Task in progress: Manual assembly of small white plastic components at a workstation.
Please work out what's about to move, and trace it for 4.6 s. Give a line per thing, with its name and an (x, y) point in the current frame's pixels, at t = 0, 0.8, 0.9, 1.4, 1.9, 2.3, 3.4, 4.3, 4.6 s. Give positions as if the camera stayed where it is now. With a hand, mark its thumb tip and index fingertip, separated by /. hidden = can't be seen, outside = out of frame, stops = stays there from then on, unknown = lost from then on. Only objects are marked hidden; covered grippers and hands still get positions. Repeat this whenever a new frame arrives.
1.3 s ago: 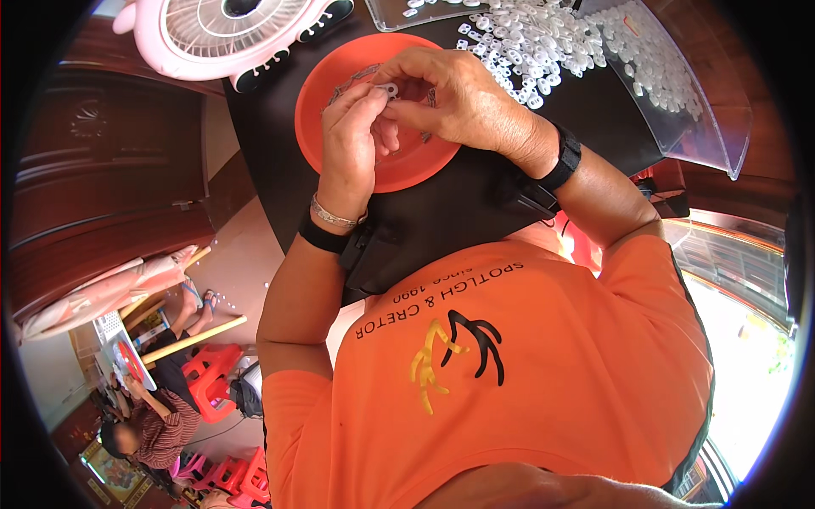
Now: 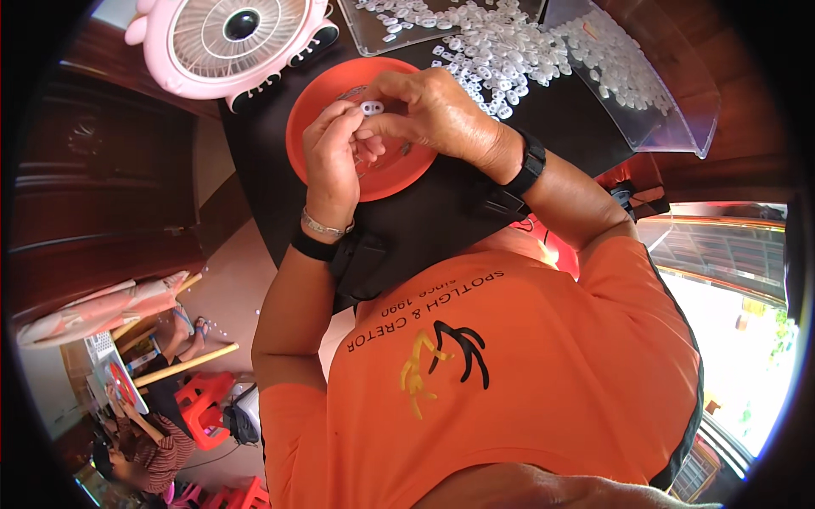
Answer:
white oval plastic component: (372, 108) (373, 107) (463, 59) hidden hidden hidden hidden hidden hidden
white oval plastic component: hidden hidden hidden hidden hidden (412, 70) (347, 102) (356, 103) (358, 103)
right hand: (366, 128)/(366, 96) (377, 113)/(377, 95) (418, 47)/(418, 25) (519, 25)/(519, 19) (466, 68)/(465, 65) (412, 73)/(400, 65) (386, 104)/(382, 100) (372, 84)/(366, 81) (370, 77)/(370, 84)

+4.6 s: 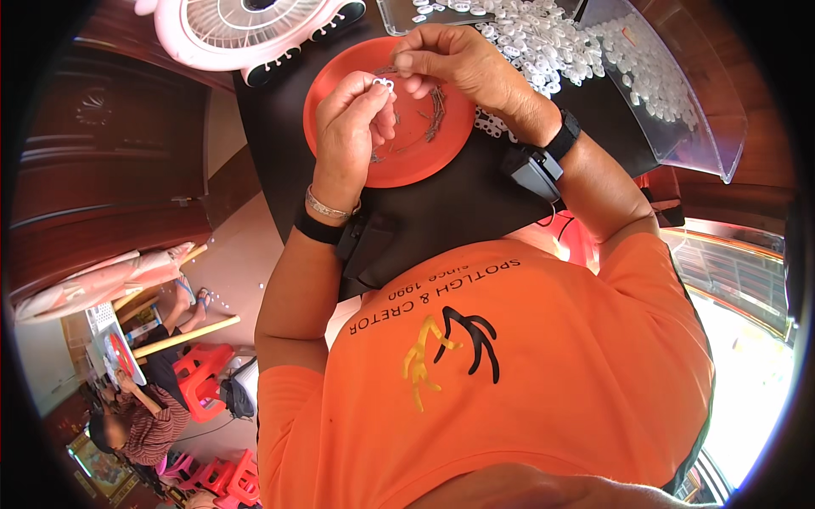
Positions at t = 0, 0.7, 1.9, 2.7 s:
right hand: (399, 58)/(397, 65) (386, 70)/(398, 88) (382, 75)/(402, 78) (508, 64)/(504, 57)

